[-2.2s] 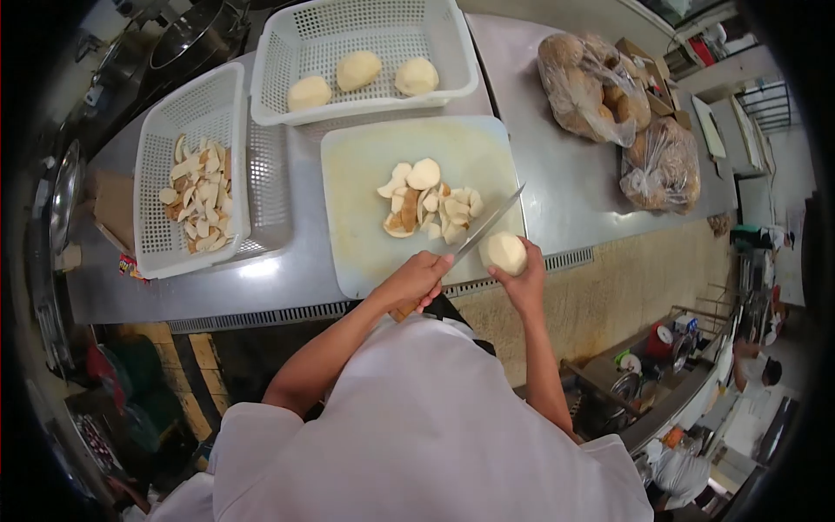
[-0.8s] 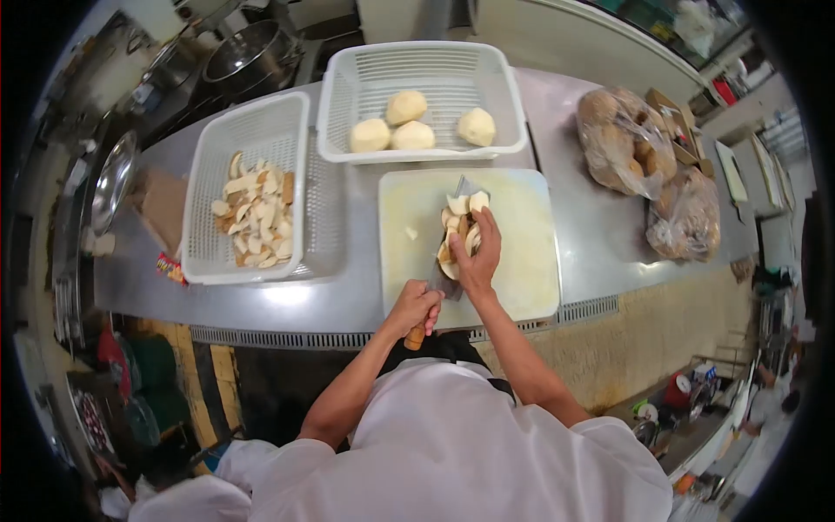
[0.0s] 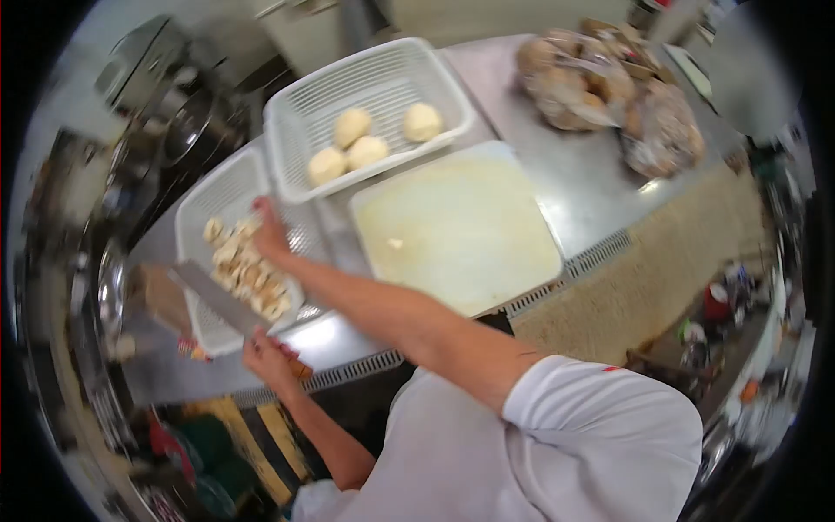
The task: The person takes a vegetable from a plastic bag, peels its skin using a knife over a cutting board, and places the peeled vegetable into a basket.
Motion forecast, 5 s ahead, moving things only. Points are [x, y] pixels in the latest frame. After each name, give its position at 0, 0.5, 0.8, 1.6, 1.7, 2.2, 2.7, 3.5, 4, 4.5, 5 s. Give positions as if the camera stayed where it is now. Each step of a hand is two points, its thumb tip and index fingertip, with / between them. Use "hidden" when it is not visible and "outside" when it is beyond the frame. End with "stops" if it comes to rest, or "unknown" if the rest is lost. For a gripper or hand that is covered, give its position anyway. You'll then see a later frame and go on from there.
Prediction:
cleaver with wooden handle: [228, 307] [260, 293] [397, 256] [433, 251] [433, 252] [439, 247] [489, 283] [494, 257] [505, 244] [511, 239] [501, 257]
round root vegetable: hidden hidden hidden [589, 76] [607, 100] [509, 250] [502, 251] [506, 255] [520, 248] [518, 258] [516, 257]
left hand: [255, 326]/[269, 337] [302, 324]/[316, 337] [419, 309]/[424, 319] [449, 300]/[447, 303] [444, 301]/[437, 294] [439, 302]/[425, 287] [464, 332]/[453, 313] [474, 294]/[468, 289] [478, 290]/[469, 292] [488, 281]/[480, 271] [476, 293]/[468, 306]
right hand: [253, 233]/[246, 204] [377, 140]/[376, 124] [592, 89]/[590, 83] [588, 74]/[600, 71] [613, 103]/[620, 96] [499, 270]/[519, 226] [496, 282]/[514, 234] [502, 284]/[517, 233] [511, 273]/[523, 232] [512, 278]/[528, 234] [512, 282]/[532, 233]

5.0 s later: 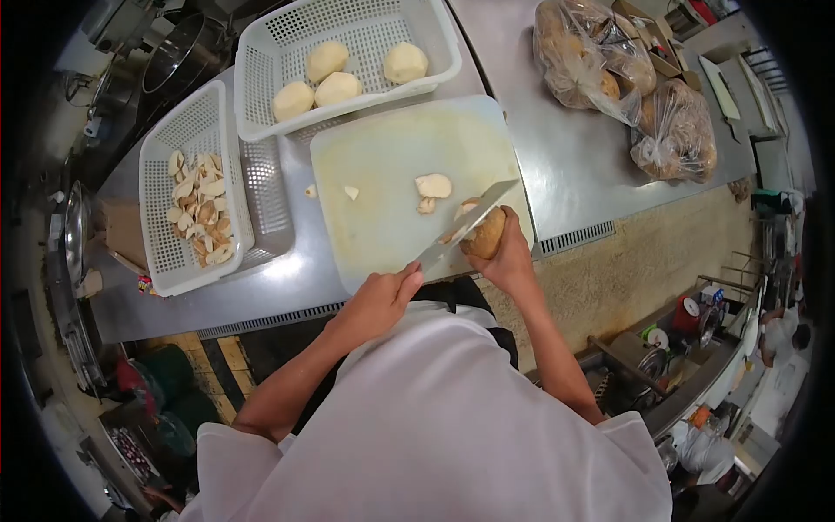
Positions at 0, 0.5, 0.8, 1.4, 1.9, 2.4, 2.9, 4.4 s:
cleaver with wooden handle: [461, 230] [468, 233] [482, 249] [475, 203] [485, 215] [464, 230] [467, 213] [474, 266]
round root vegetable: [481, 230] [492, 225] [492, 221] [487, 232] [487, 238] [490, 237] [492, 241] [490, 247]
left hand: [423, 267]/[415, 276] [425, 278]/[419, 272] [435, 296]/[427, 273] [446, 243]/[437, 265] [454, 263]/[445, 248] [428, 262]/[405, 300] [433, 251]/[417, 280] [428, 305]/[425, 293]
right hand: [472, 256]/[505, 206] [480, 245]/[510, 206] [484, 248]/[499, 212] [484, 254]/[507, 209] [485, 256]/[506, 219] [489, 257]/[510, 217] [496, 267]/[514, 224] [527, 238]/[515, 235]

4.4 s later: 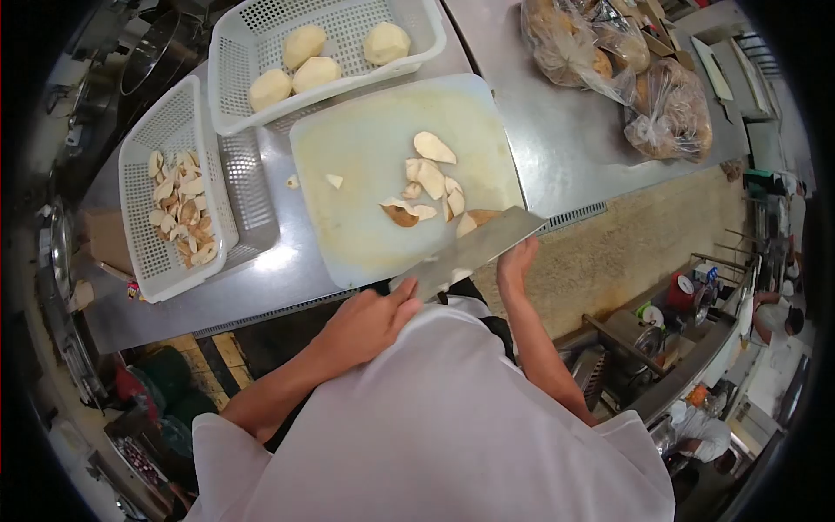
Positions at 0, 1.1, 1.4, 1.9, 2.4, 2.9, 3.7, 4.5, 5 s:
cleaver with wooden handle: [467, 254] [483, 200] [472, 253] [486, 210] [471, 187] [406, 145] [493, 178] [483, 172] [488, 208]
round root vegetable: [481, 231] [487, 223] [493, 221] [482, 228] [467, 228] [493, 194] [485, 199] [494, 201] [493, 200]
pile of vegetable peels: [425, 183] [425, 183] [425, 183] [425, 183] [425, 183] [404, 167] [405, 175] stops
left hand: [420, 298]/[416, 284] [446, 231]/[432, 267] [417, 302]/[415, 284] [449, 253]/[440, 257] [437, 228]/[418, 271] [383, 194]/[386, 230] [460, 238]/[449, 217] [461, 211]/[447, 246] [453, 250]/[446, 245]
right hand: [520, 221]/[507, 217] [520, 200]/[508, 198] [525, 205]/[509, 206] [514, 203]/[500, 205] [499, 206]/[489, 204] [486, 199]/[507, 177] [475, 224]/[495, 187] [487, 225]/[504, 181] [495, 230]/[510, 185]

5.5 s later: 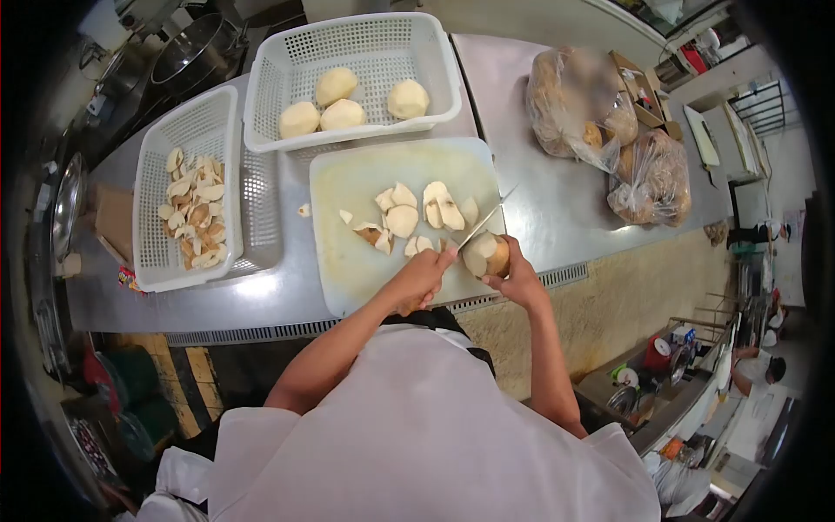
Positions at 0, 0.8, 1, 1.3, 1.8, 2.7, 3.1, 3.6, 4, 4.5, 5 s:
cleaver with wooden handle: [478, 227] [484, 231] [477, 249] [481, 233] [494, 237] [465, 234] [445, 220] [456, 235] [476, 260] [473, 232] [473, 281]
round root vegetable: [485, 254] [487, 253] [489, 252] [489, 255] [489, 257] [494, 254] [474, 226] [484, 248] [482, 249] [480, 253] [484, 260]
left hand: [453, 251]/[436, 281] [452, 265]/[435, 294] [441, 279]/[414, 314] [456, 259]/[439, 287] [466, 270]/[452, 281] [440, 249]/[429, 279] [417, 249]/[404, 283] [424, 274]/[411, 300] [436, 301]/[427, 290] [451, 262]/[434, 293] [430, 321]/[425, 313]
right hand: [485, 278]/[500, 237] [489, 273]/[510, 238] [490, 275]/[512, 238] [496, 278]/[514, 239] [493, 277]/[514, 243] [489, 275]/[513, 239] [462, 244]/[492, 206] [480, 250]/[499, 228] [484, 259]/[492, 237] [484, 266]/[500, 235] [484, 275]/[495, 251]

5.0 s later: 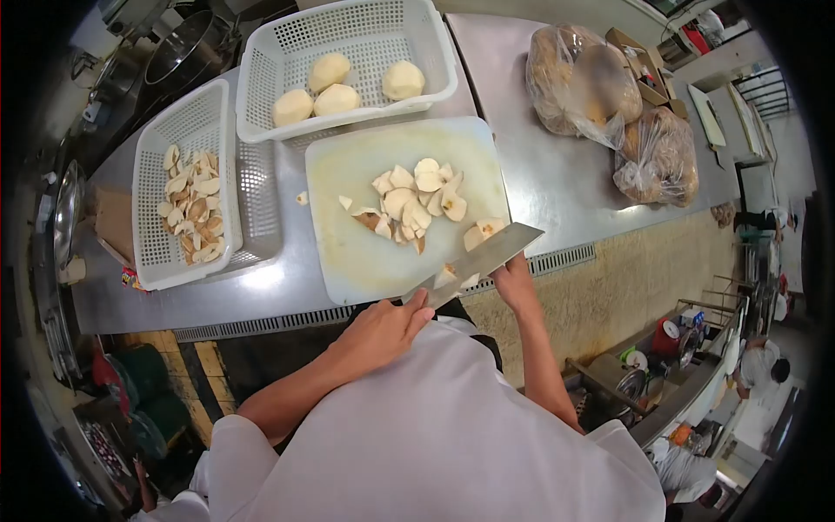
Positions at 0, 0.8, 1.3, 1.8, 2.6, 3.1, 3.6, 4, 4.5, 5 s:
cleaver with wooden handle: [475, 264] [476, 215] [486, 218] [491, 246] [484, 228] [492, 230] [475, 238] [479, 228] [483, 262] [495, 235]
round root vegetable: [487, 241] [487, 241] [492, 239] [492, 235] [489, 250] [484, 253] [488, 256] [493, 261] [489, 248] [493, 257]
left hand: [430, 306]/[426, 298] [449, 245]/[435, 280] [455, 247]/[440, 278] [454, 279]/[444, 271] [450, 259]/[433, 286] [462, 265]/[451, 264] [444, 267]/[423, 305] [452, 248]/[437, 281] [444, 298]/[430, 290] [458, 267]/[437, 288]
right hand: [488, 257]/[498, 232] [491, 257]/[507, 226] [498, 253]/[510, 226] [494, 249]/[503, 227] [489, 269]/[507, 234] [483, 275]/[504, 240] [490, 280]/[505, 242] [492, 270]/[508, 246] [484, 272]/[500, 238] [487, 275]/[512, 243]

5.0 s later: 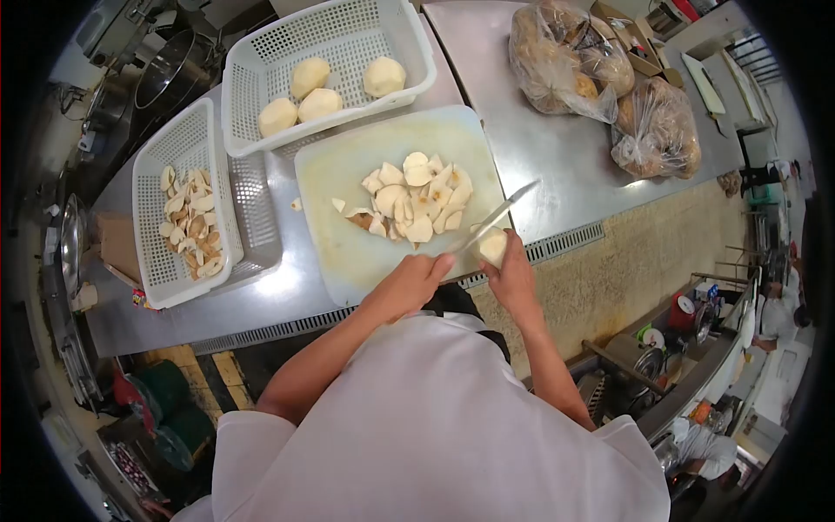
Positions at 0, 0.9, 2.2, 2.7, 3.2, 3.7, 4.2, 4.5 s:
cleaver with wooden handle: [487, 224] [481, 252] [471, 238] [480, 223] [392, 201] [290, 224] [369, 196] [378, 186]
round root vegetable: [489, 247] [483, 244] [484, 261] [494, 260] [491, 230] [370, 87] [344, 60] [344, 60]
pile of vegetable peels: [414, 198] [414, 198] [414, 198] [414, 198] [369, 191] [376, 198] stops
left hand: [450, 260]/[433, 283] [438, 286]/[426, 288] [438, 267]/[410, 302] [449, 244]/[434, 279] [370, 248]/[377, 286] [305, 264]/[318, 277] [352, 265]/[341, 245] [367, 262]/[357, 246]
right hand: [485, 265]/[508, 230] [487, 269]/[502, 235] [507, 272]/[504, 244] [500, 271]/[510, 239] [481, 231]/[494, 210] [383, 105]/[390, 95] [383, 220]/[366, 217] outside

